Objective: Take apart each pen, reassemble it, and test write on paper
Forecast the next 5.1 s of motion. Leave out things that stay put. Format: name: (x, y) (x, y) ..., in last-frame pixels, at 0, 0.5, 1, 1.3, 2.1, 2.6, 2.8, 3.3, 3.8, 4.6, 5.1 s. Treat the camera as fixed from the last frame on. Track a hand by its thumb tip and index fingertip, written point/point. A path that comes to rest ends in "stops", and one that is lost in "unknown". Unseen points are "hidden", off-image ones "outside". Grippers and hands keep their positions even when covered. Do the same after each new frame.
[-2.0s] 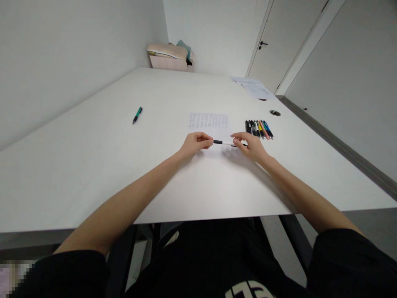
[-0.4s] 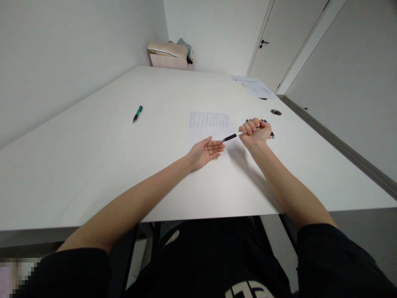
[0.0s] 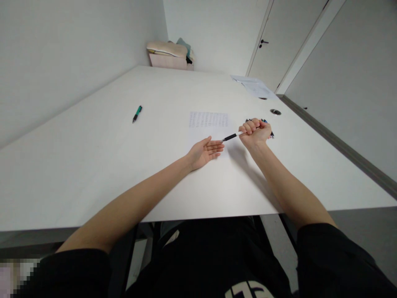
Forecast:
left hand: (211, 137)/(221, 143) (211, 137)/(220, 142) (212, 137)/(220, 142) (212, 137)/(220, 143) (212, 137)/(220, 143) (212, 137)/(220, 143) (212, 137)/(220, 143) (212, 138)/(220, 143) (212, 138)/(220, 143) (212, 137)/(220, 143) (221, 145)/(218, 145)

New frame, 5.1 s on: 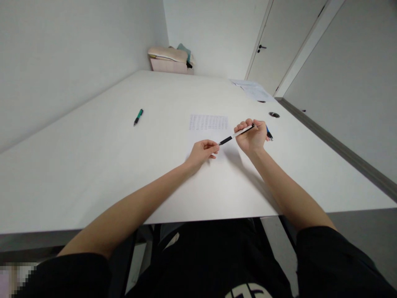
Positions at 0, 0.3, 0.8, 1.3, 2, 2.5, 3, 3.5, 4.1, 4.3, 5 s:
white pen with black grip: (237, 134) (233, 135) (237, 140) (239, 134) (226, 114) (222, 117) stops
left hand: (221, 147)/(218, 147) (215, 142)/(214, 143) (218, 146)/(216, 147) (208, 148)/(208, 147) (208, 151)/(208, 152) stops
right hand: (255, 117)/(254, 126) (235, 130)/(233, 128) (218, 145)/(220, 142) (223, 138)/(227, 138) (214, 123)/(216, 124) (212, 125)/(213, 126) (211, 124)/(213, 129) stops

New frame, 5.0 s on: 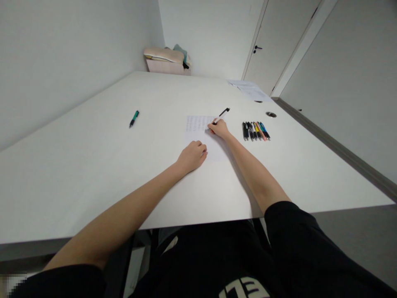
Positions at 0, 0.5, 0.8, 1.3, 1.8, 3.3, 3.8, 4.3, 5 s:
white pen with black grip: (218, 118) (219, 117) (219, 117) (218, 117) (230, 117) (230, 139) (235, 141) stops
left hand: (206, 153)/(206, 153) (206, 152)/(206, 152) (206, 152)/(206, 153) (206, 152)/(206, 153) (206, 153)/(206, 153) (214, 149)/(214, 152) (215, 146)/(217, 150) (208, 142)/(218, 149) (208, 142)/(217, 148)
right hand: (210, 125)/(212, 130) (211, 125)/(211, 128) (211, 125)/(212, 128) (211, 125)/(211, 126) (217, 117)/(218, 119) (226, 130)/(223, 137) (259, 127)/(247, 138) (257, 130)/(249, 138) (257, 130)/(250, 139)

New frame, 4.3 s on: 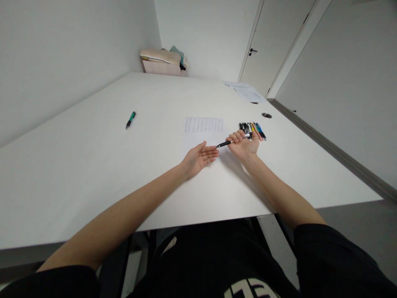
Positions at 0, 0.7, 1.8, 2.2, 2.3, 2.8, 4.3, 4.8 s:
white pen with black grip: (234, 141) (235, 141) (232, 140) (222, 129) (223, 129) (228, 120) (240, 128) (240, 128)
left hand: (206, 142)/(215, 148) (206, 142)/(215, 148) (218, 156)/(217, 159) (215, 147)/(214, 151) (215, 148)/(214, 152) (192, 132)/(192, 140) (186, 134)/(187, 141) (189, 135)/(189, 142)
right hand: (253, 130)/(246, 138) (253, 130)/(247, 138) (251, 120)/(238, 134) (223, 132)/(225, 132) (219, 136)/(223, 134) (228, 127)/(229, 125) (231, 135)/(231, 136) (226, 144)/(227, 145)

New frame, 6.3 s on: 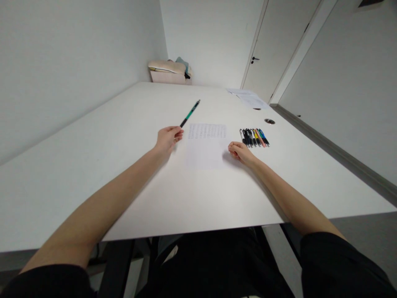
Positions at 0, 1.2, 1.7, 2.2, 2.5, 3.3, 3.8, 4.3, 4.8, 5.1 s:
green pen with black grip: (189, 114) (217, 150) (217, 149) (218, 149) (219, 149) (220, 149) (218, 150) stops
left hand: (181, 128)/(181, 129) (204, 153)/(204, 149) (203, 151)/(203, 149) (204, 153)/(204, 150) (204, 152)/(203, 151) (205, 151)/(205, 154) (206, 153)/(206, 151) (202, 151)/(202, 156) (203, 153)/(205, 151) (203, 152)/(204, 151)
right hand: (229, 149)/(231, 150) (226, 147)/(228, 154) (224, 151)/(222, 151) (224, 151)/(223, 153) (224, 151)/(222, 151) (217, 152)/(216, 149) stops

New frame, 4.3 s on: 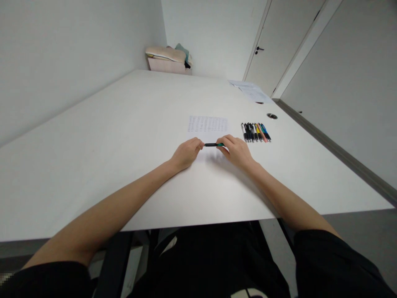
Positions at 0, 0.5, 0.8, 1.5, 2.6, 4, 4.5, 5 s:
left hand: (202, 144)/(202, 149) (203, 147)/(205, 145) (203, 146)/(204, 145) (202, 149)/(204, 142) (203, 147)/(204, 145) (201, 147)/(203, 146) (205, 147)/(203, 143) (202, 143)/(201, 140)

